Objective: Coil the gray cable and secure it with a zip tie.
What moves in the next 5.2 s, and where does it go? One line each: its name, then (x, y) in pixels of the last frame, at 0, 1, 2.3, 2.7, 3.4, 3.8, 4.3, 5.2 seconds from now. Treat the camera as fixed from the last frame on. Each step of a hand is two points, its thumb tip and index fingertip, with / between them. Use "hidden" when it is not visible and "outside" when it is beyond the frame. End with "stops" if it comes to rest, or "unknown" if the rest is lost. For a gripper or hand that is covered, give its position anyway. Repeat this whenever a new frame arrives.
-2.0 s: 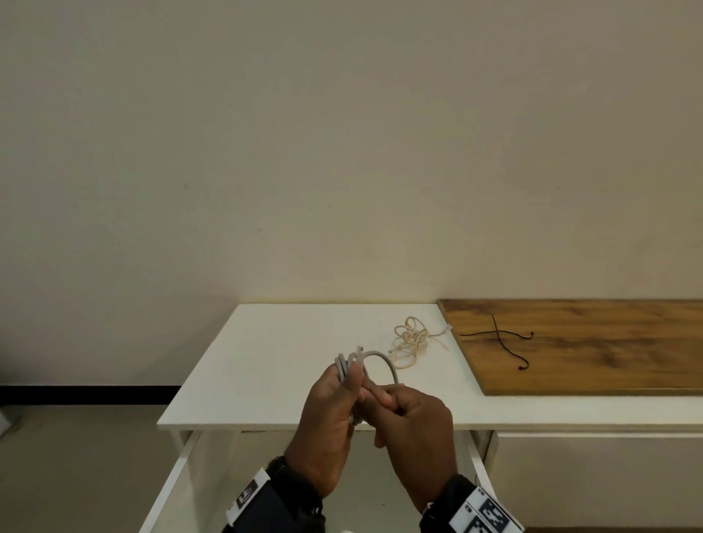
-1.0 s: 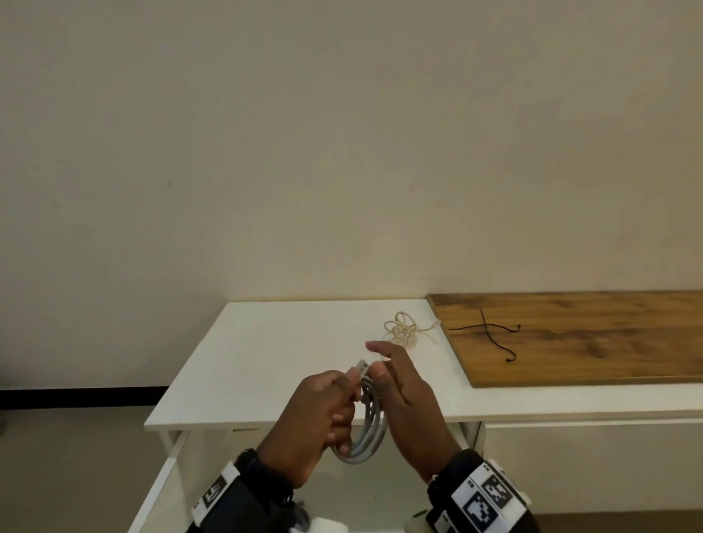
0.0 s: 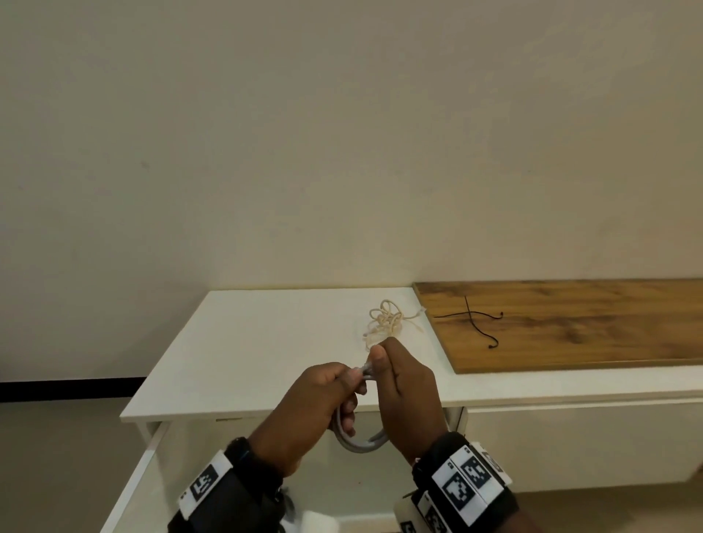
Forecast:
gray cable: (360, 411) (343, 384) (342, 378) (356, 369) (350, 380) (352, 388) (345, 389) (339, 389)
black zip tie: (475, 325) (471, 322) (368, 418) (384, 427) (381, 426) (381, 423) (374, 418) (356, 398)
left hand: (356, 370)/(365, 398) (336, 356)/(337, 375) (334, 352)/(337, 373) (354, 358)/(349, 379) (350, 363)/(347, 380) (350, 363)/(351, 375) (342, 362)/(346, 374) (332, 356)/(330, 371)
right hand: (377, 349)/(372, 373) (494, 346)/(486, 343) (363, 373)/(358, 364) (359, 375)/(358, 386) (358, 371)/(351, 375) (357, 371)/(351, 380) (351, 383)/(344, 382) (351, 381)/(339, 371)

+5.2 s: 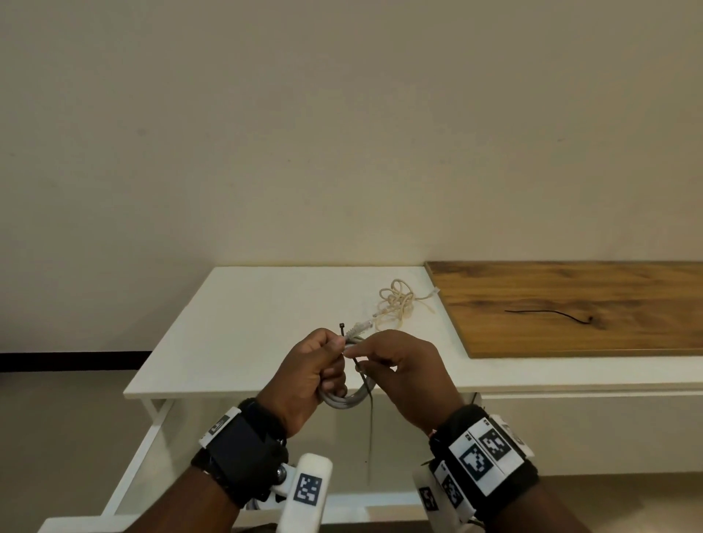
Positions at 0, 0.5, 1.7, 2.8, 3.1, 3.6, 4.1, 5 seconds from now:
gray cable: (347, 374) (334, 366) (363, 381) (371, 391) (372, 414) (366, 406) (361, 399) (371, 405)
black zip tie: (366, 385) (349, 344) (371, 359) (392, 381) (399, 395) (384, 360) (374, 355) (386, 347)
left hand: (340, 339)/(338, 355) (325, 333)/(325, 347) (358, 345)/(352, 357) (378, 374)/(365, 380) (384, 389)/(373, 396) (375, 372)/(371, 384) (364, 361)/(364, 375) (379, 355)/(375, 370)
right hand: (360, 366)/(348, 355) (350, 347)/(350, 349) (378, 335)/(382, 357) (381, 341)/(384, 355) (383, 358)/(391, 364) (389, 328)/(391, 331) (382, 333)/(384, 338) (399, 307)/(395, 310)

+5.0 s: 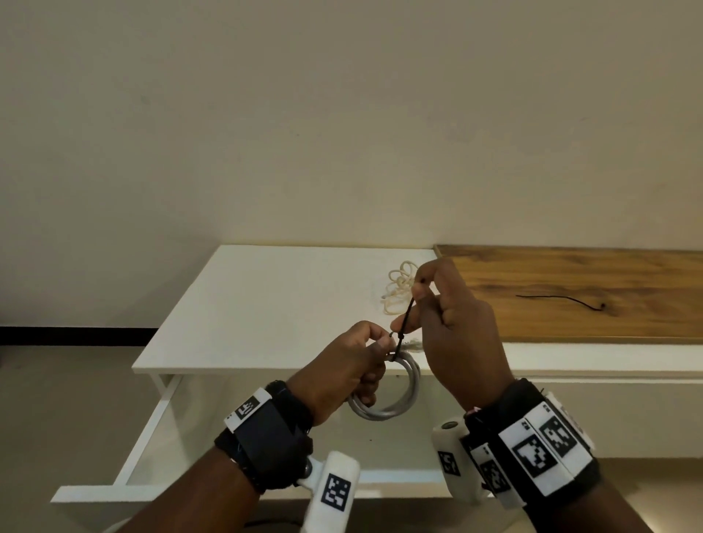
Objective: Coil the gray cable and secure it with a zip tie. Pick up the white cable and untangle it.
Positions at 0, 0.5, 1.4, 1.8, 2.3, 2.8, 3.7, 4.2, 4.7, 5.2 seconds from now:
gray cable: (384, 386) (396, 403) (383, 400) (378, 382) (399, 392) (370, 390) (337, 459) (344, 463) stops
black zip tie: (402, 327) (404, 352) (395, 319) (379, 300) (410, 306) (362, 321) (323, 416) (325, 427) stops
left hand: (394, 336)/(388, 351) (402, 357)/(403, 375) (392, 363)/(381, 375) (372, 342)/(369, 355) (402, 364)/(389, 369) (357, 328)/(360, 352) (264, 309)/(271, 320) (272, 314)/(279, 326) (293, 320)/(297, 330) (391, 348)/(391, 358)
right hand: (418, 287)/(415, 289) (403, 306)/(408, 311) (432, 277)/(437, 268) (385, 337)/(386, 346) (398, 331)/(403, 346) (380, 362)/(383, 362) (344, 447)/(351, 447) (346, 452)/(350, 419) (362, 439)/(363, 424) (512, 306)/(518, 301)

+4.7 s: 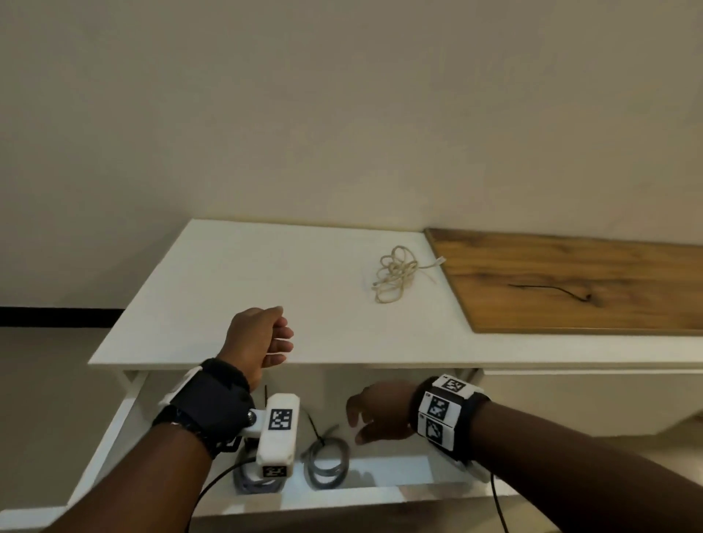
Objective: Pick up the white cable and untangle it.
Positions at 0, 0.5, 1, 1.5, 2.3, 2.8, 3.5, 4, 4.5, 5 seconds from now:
white cable: (397, 273) (397, 273) (397, 273) (397, 273) (379, 311) (314, 313) (357, 305) (344, 331) (342, 346) (334, 352)
black zip tie: (552, 287) (552, 287) (505, 281) (495, 287) stops
left hand: (280, 311)/(284, 323) (390, 344)/(388, 354) (345, 331)/(348, 346) (328, 322)/(332, 336) (361, 330)/(346, 322) (309, 311)/(302, 320) (333, 308)/(336, 288) (330, 304)/(331, 332) (332, 298)/(314, 339) (324, 302)/(300, 341)
right hand: (354, 438)/(354, 420) (506, 298)/(511, 292) (455, 283)/(465, 286) (402, 270)/(415, 245) (392, 328)/(388, 321) (371, 323)/(360, 321) (396, 295)/(389, 293) (410, 291)/(404, 295) (369, 307)/(360, 304) (371, 342)/(378, 360)

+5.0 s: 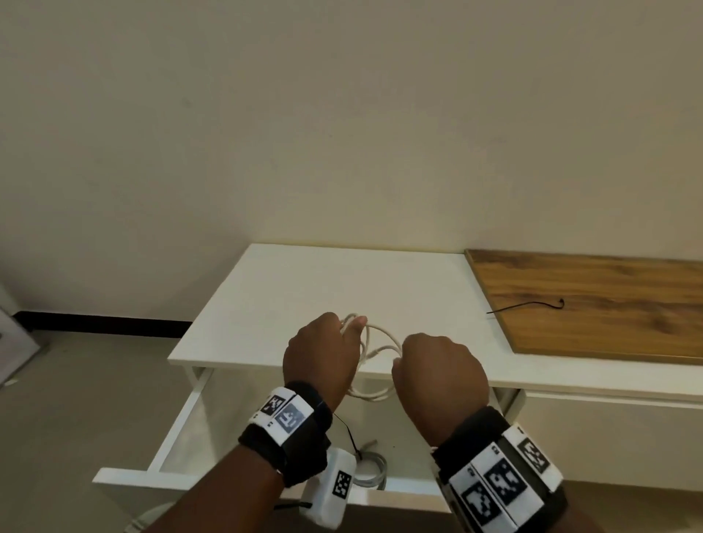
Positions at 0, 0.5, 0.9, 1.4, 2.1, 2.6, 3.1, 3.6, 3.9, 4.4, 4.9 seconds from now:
white cable: (369, 356) (336, 313) (316, 300) (354, 312) (375, 314) (368, 310) (393, 330) (389, 337) (387, 334) (371, 351) (351, 320)
left hand: (360, 310)/(339, 344) (335, 298)/(335, 319) (332, 279)/(334, 280) (350, 306)/(345, 294) (376, 317)/(365, 292) (373, 320)/(366, 298) (383, 341)/(367, 259) (363, 312)/(373, 325) (380, 322)/(379, 328) (351, 322)/(363, 331) (327, 313)/(337, 320)
right hand: (402, 347)/(408, 363) (434, 302)/(434, 300) (469, 295)/(476, 286) (455, 311)/(480, 281) (391, 332)/(397, 353) (442, 296)/(432, 295) (407, 322)/(397, 305) (421, 309)/(419, 312) (425, 309)/(424, 318) (393, 325)/(402, 351) (417, 296)/(407, 315)

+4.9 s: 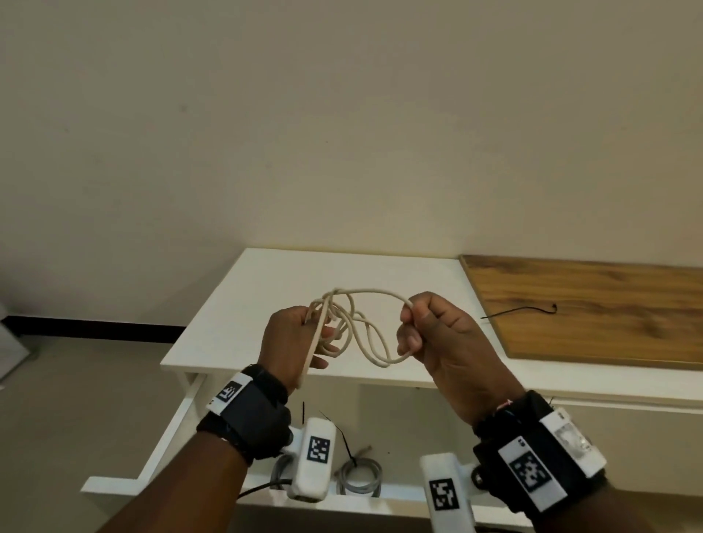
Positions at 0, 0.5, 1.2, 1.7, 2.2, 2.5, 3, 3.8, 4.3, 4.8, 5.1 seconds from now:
white cable: (346, 325) (369, 348) (370, 355) (348, 342) (358, 363) (355, 361) (344, 351) (302, 318) (294, 314) (345, 334) (386, 354)
left hand: (322, 318)/(332, 325) (361, 331)/(364, 330) (387, 345)/(371, 336) (336, 315)/(332, 325) (346, 326)/(349, 340) (351, 328)/(345, 347) (333, 317)/(335, 330) (260, 264)/(266, 297) (267, 272)/(260, 315) (336, 300)/(332, 334) (387, 343)/(367, 364)
right hand: (411, 301)/(402, 321) (390, 333)/(395, 345) (392, 342)/(390, 349) (398, 333)/(388, 342) (407, 325)/(394, 333) (404, 329)/(396, 323) (432, 296)/(426, 308) (475, 279)/(471, 286) (408, 347)/(411, 351) (411, 360)/(416, 334) (391, 306)/(397, 343)

